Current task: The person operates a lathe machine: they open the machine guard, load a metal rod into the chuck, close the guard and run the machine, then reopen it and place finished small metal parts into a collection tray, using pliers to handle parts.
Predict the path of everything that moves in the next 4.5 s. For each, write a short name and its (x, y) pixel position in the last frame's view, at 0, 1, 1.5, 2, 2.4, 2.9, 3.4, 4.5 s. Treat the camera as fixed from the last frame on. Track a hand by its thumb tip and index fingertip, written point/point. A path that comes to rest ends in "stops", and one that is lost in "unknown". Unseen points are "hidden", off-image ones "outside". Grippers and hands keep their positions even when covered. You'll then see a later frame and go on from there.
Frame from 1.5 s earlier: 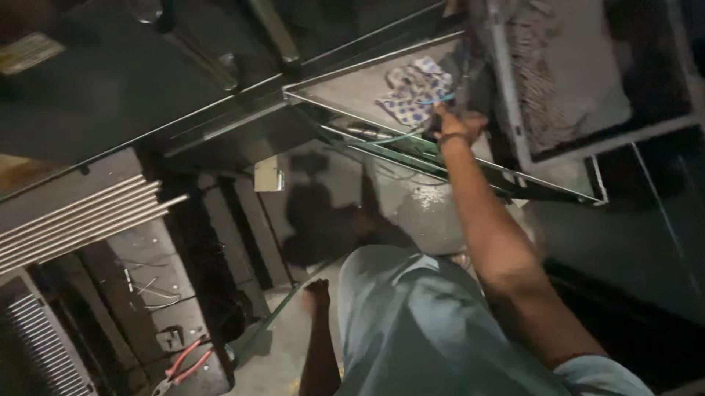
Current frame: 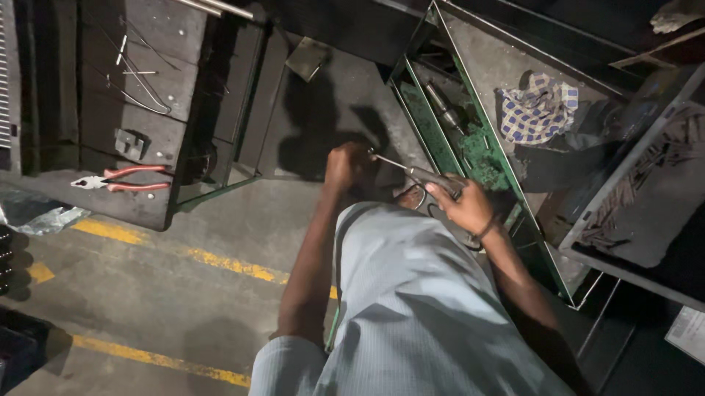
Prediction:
air blow gun with hose: (434, 181) (433, 194) (432, 197) (492, 197) (564, 141) hidden hidden hidden
small steel pin: (371, 153) hidden hidden (394, 152) (375, 207) (286, 192) (246, 208) (81, 184)
small metal gauge block: (130, 143) (130, 143) (130, 143) (130, 143) (130, 143) (130, 143) (133, 131) outside
left hand: (369, 156)/(366, 148) (364, 179)/(368, 166) (374, 181)/(378, 170) (393, 164)/(394, 156) (373, 215)/(378, 205) (296, 190)/(295, 186) (251, 209)/(243, 205) (89, 193)/(74, 189)
right hand: (429, 189)/(432, 190) (427, 203)/(427, 203) (424, 205)/(427, 197) (486, 202)/(482, 206) (556, 141)/(551, 149) (484, 83)/(525, 73) (160, 141)/(143, 117) (28, 184)/outside

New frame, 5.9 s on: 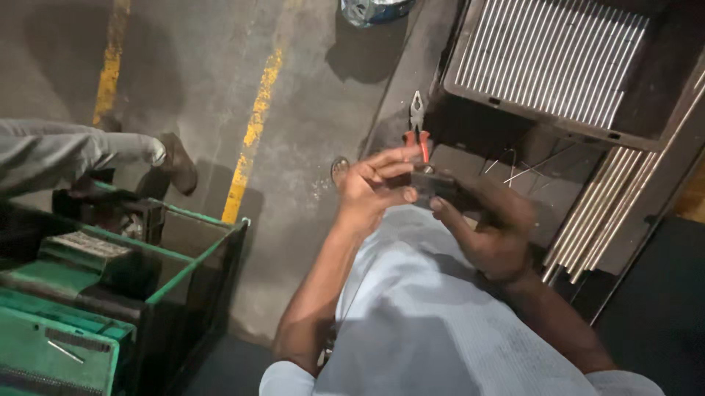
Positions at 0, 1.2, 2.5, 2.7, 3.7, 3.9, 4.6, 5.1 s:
small steel pin: (425, 171) (411, 187) (420, 178) (353, 148) (480, 160) (519, 124) hidden hidden
small metal gauge block: (433, 185) (445, 189) (441, 184) (463, 183) (447, 161) (457, 152) stops
left hand: (409, 196)/(406, 151) (412, 198)/(417, 181) (408, 185)/(405, 181) (358, 157)/(358, 151) (456, 175)/(457, 147) (433, 147)/(423, 126) (374, 121)/(360, 116) (375, 123)/(370, 125)
right hand: (438, 206)/(455, 174) (447, 203)/(460, 173) (446, 202)/(460, 182) (463, 200)/(474, 185) (468, 183)/(468, 162) (515, 150)/(518, 121) (634, 71)/(641, 58) (627, 102)/(647, 81)

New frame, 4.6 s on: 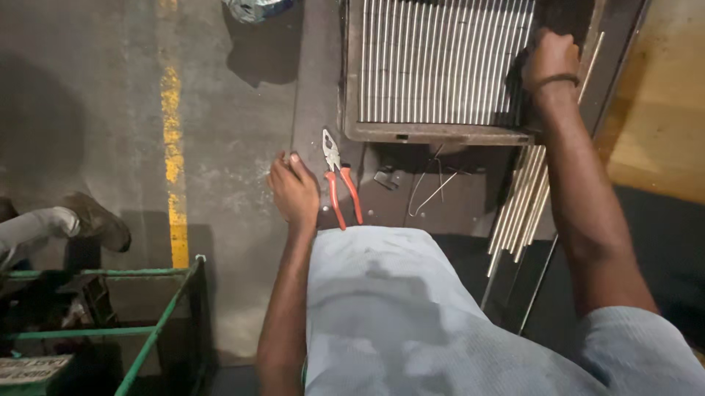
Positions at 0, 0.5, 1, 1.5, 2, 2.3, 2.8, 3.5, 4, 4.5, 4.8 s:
small steel pin: hidden hidden (527, 71) (550, 76) (550, 76) (550, 76) (550, 76) hidden hidden hidden hidden
left hand: (296, 157)/(280, 151) (299, 158)/(295, 157) (298, 157)/(293, 150) (298, 148)/(290, 149) (260, 157)/(260, 157) (242, 260)/(250, 268) (276, 294)/(291, 295) (278, 372)/(273, 357) (320, 333)/(328, 324) (298, 358)/(306, 347) (327, 328)/(337, 321)
right hand: (534, 51)/(537, 36) (533, 81)/(546, 56) (526, 63)/(533, 65) (482, 123)/(492, 103) (469, 114)/(469, 109) (467, 116)/(466, 112) (462, 104)/(486, 82) (306, 246)/(296, 229) (262, 268)/(254, 250) (233, 293)/(230, 278) (253, 261)/(250, 247)

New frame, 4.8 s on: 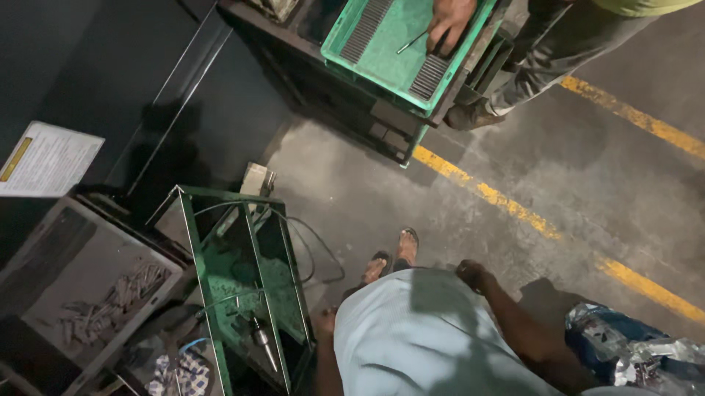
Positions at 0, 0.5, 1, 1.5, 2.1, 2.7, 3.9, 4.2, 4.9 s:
left hand: (338, 291)/(334, 300) (333, 279)/(335, 288) (341, 315)/(338, 323) (310, 297)/(321, 304) (293, 320)/(309, 315) (294, 290)/(301, 293) (313, 288)/(314, 296) (310, 282)/(312, 294) (306, 284)/(316, 295)
right hand: (446, 270)/(453, 269) (433, 243)/(440, 244) (442, 262)/(449, 260) (466, 129)/(449, 142) (464, 80)/(444, 89) (479, 89)/(468, 99) stops

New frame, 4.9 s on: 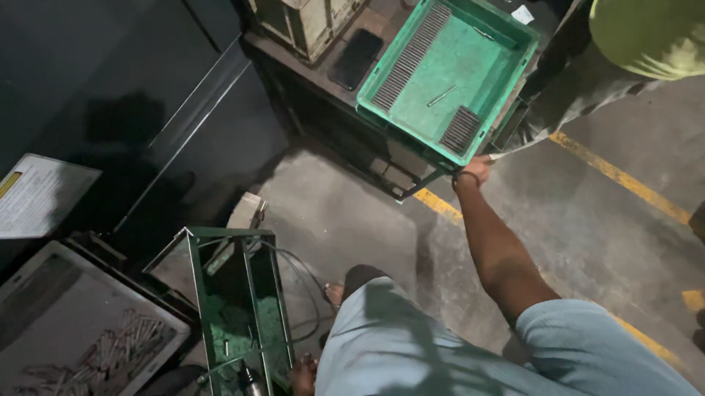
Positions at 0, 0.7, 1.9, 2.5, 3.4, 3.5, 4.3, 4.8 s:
left hand: (307, 331)/(317, 343) (308, 331)/(312, 343) (307, 330)/(310, 341) (307, 332)/(308, 339) (305, 330)/(309, 335) (305, 330)/(309, 335) (304, 328)/(311, 338) (324, 381)/(328, 386)
right hand: (497, 142)/(482, 155) (498, 141)/(484, 155) (497, 141)/(482, 149) (496, 141)/(482, 152) (494, 140)/(479, 147) (496, 140)/(481, 149) (488, 137)/(473, 136) (405, 126)/(402, 135)

